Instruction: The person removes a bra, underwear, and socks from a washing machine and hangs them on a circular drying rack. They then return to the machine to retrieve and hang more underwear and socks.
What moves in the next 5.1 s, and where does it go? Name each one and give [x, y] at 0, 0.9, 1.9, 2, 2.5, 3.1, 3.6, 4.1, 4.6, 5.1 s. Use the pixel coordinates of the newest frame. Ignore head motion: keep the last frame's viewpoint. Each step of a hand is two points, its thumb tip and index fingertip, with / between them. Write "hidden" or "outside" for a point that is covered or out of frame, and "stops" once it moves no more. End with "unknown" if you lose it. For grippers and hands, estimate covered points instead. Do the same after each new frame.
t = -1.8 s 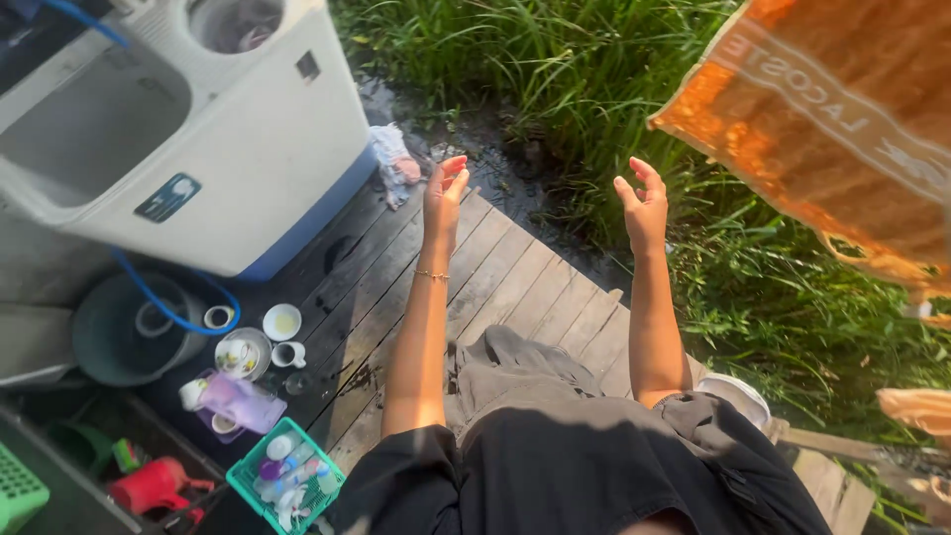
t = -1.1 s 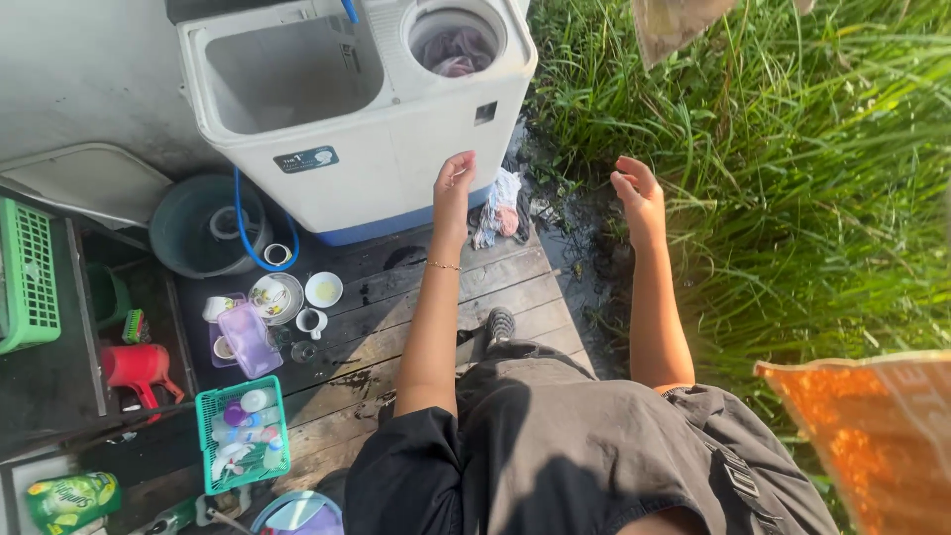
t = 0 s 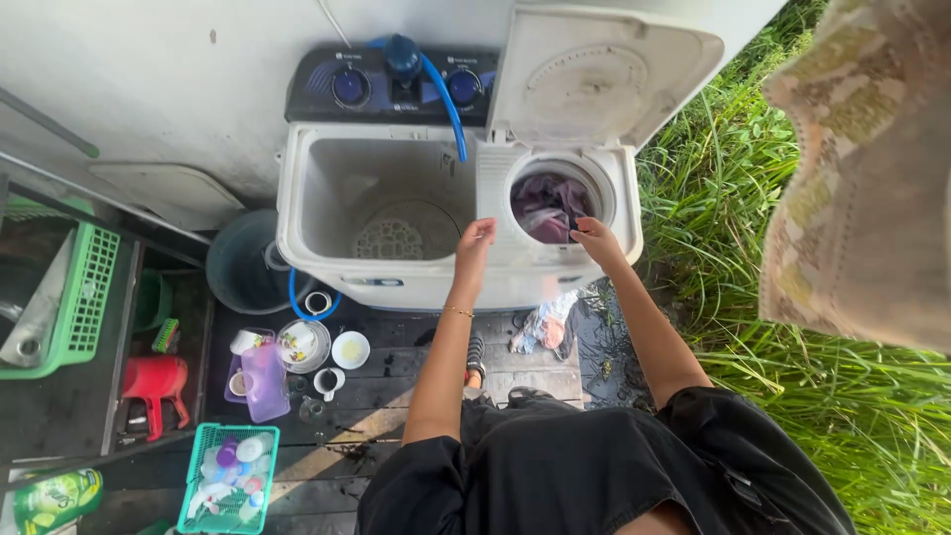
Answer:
mauve padded bra: [547, 223] [560, 229] outside outside outside outside outside outside outside outside
left hand: [494, 231]/[496, 223] [537, 222]/[534, 211] [663, 478]/[659, 468] [668, 516]/[665, 511] outside outside outside outside outside outside
right hand: [567, 229]/[573, 216] [607, 226]/[612, 212] outside outside outside outside outside outside outside outside

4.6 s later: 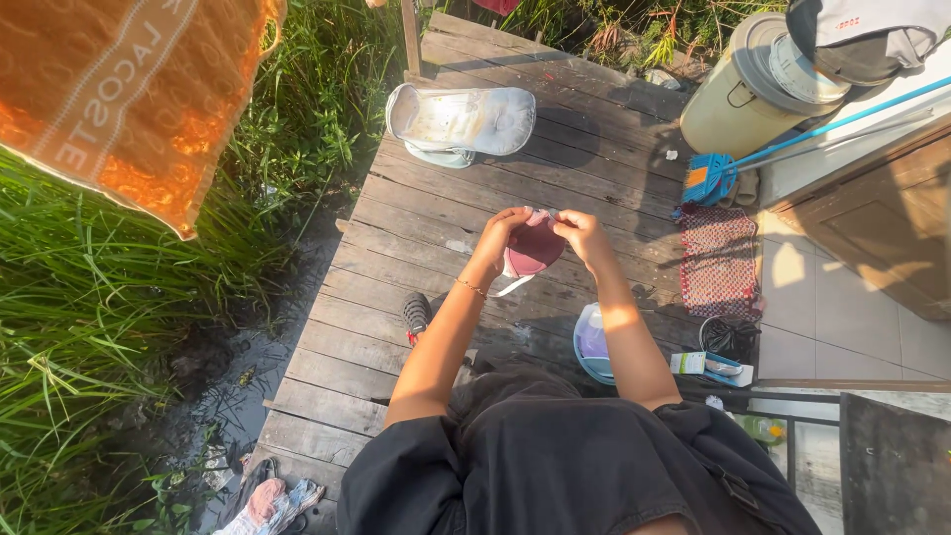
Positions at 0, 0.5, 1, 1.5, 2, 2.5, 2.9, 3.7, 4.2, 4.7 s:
mauve padded bra: [533, 245] [507, 177] [463, 55] outside outside outside outside outside outside outside
left hand: [526, 213]/[533, 215] [496, 143]/[505, 152] [450, 18]/[461, 24] outside outside outside outside outside outside outside
right hand: [554, 226]/[550, 222] [525, 158]/[523, 155] [480, 40]/[479, 41] outside outside outside outside outside outside outside

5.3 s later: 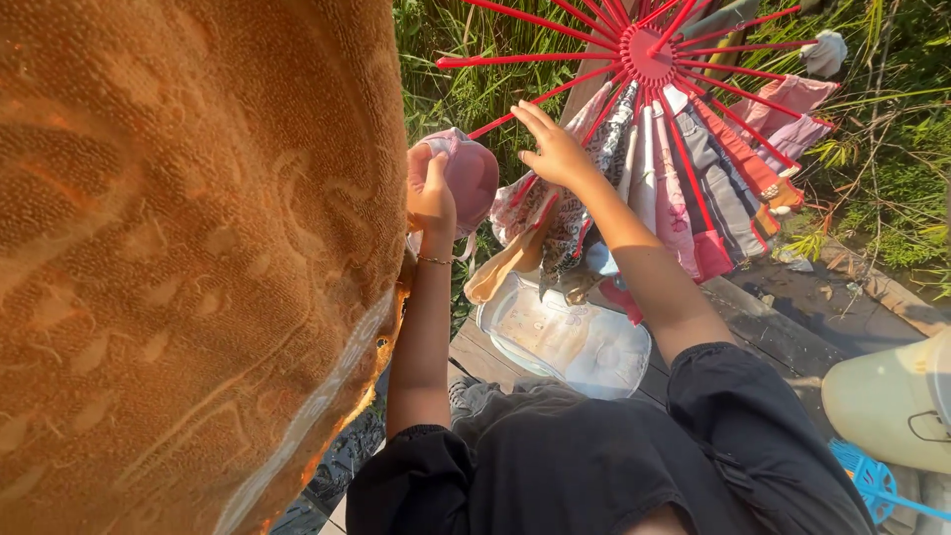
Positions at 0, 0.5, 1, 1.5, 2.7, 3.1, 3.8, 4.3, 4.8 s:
mauve padded bra: [464, 181] [514, 230] [571, 224] [574, 228] [608, 275] [589, 274] [550, 279] stops
red circular drying rack: [648, 70] [669, 102] [676, 124] [676, 124] [676, 124] [681, 177] [742, 254] stops
left hand: [442, 154]/[443, 146] [519, 201]/[516, 193] [555, 203]/[562, 194] [571, 239]/[576, 209] [613, 274]/[611, 248] [590, 267]/[585, 239] [546, 323]/[538, 299] [437, 415]/[424, 400] outside
right hand: [523, 156]/[514, 106] [566, 191]/[553, 152] [573, 226]/[580, 186] [591, 220]/[601, 190] [635, 259]/[633, 244] [656, 281]/[656, 270] [633, 312]/[633, 296] [577, 332]/[597, 307] outside/[321, 528]

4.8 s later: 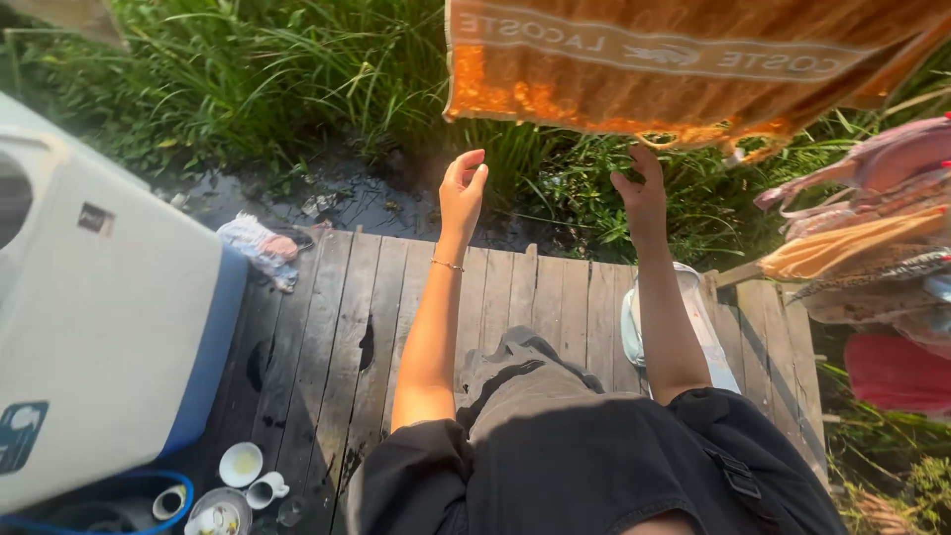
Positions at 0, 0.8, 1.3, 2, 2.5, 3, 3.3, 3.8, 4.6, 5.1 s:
light pink underwear: hidden outside outside outside [33, 194] [53, 202] outside [43, 217] [329, 330] [414, 419]
left hand: [484, 168]/[481, 154] [157, 307]/[151, 300] [84, 327]/[77, 322] [63, 275]/[56, 270] [87, 229]/[87, 223] [95, 227]/[96, 222] [110, 216]/[96, 210] [179, 212]/[184, 199] [364, 291]/[367, 270] [430, 375]/[439, 371]
right hand: [615, 176]/[630, 150] [256, 195]/[247, 177] [161, 198]/[158, 185] [118, 187]/[110, 169] [134, 198]/[112, 189] [139, 188]/[139, 188] [114, 183]/[109, 178] [222, 163]/[221, 159] [457, 309]/[460, 306] [512, 424]/[514, 424]

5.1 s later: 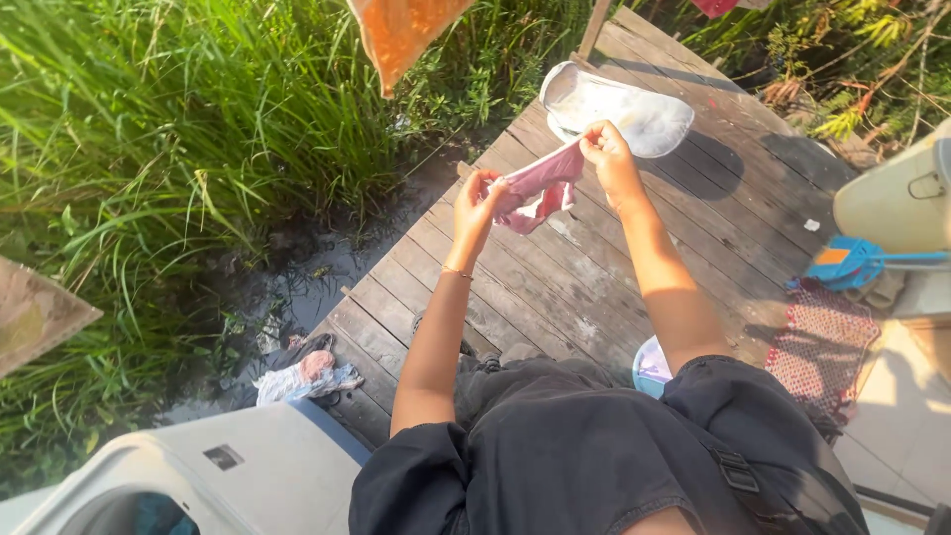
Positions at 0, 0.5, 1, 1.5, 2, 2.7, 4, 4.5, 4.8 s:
light pink underwear: [539, 189] [565, 214] [559, 175] [572, 209] [643, 179] [740, 161] outside outside outside
left hand: [500, 188]/[500, 183] [539, 256]/[549, 251] [545, 200]/[542, 195] [586, 177]/[590, 177] [667, 145]/[670, 145] [742, 150]/[747, 133] outside outside outside
right hand: [583, 142]/[585, 139] [601, 147]/[603, 145] [604, 141]/[607, 140] [620, 189]/[632, 167] [692, 153]/[690, 141] [785, 131]/[781, 119] outside outside outside

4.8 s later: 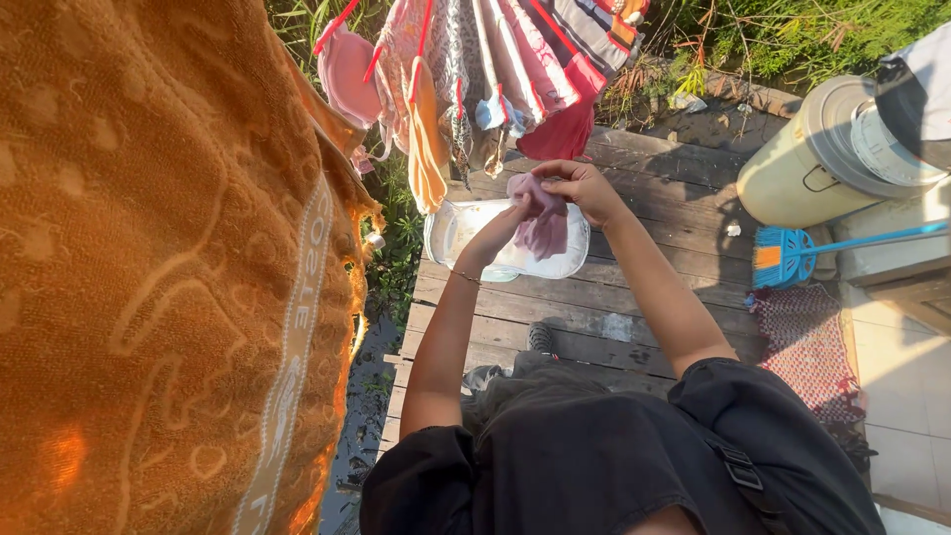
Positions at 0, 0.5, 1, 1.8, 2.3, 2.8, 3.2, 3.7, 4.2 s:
light pink underwear: [539, 217] [487, 170] [449, 164] [451, 143] [459, 74] [477, 23] outside outside outside
red circular drying rack: [468, 33] [468, 33] [468, 33] outside outside outside stops
left hand: [525, 199]/[544, 208] [478, 142]/[482, 131] [427, 146]/[429, 134] [423, 130]/[417, 118] [452, 52]/[445, 44] [486, 7]/outside outside outside [420, 34]/[413, 28]
right hand: [547, 186]/[536, 172] [517, 124]/[504, 118] [454, 113]/[437, 101] [541, 42]/[540, 27] outside outside outside outside outside

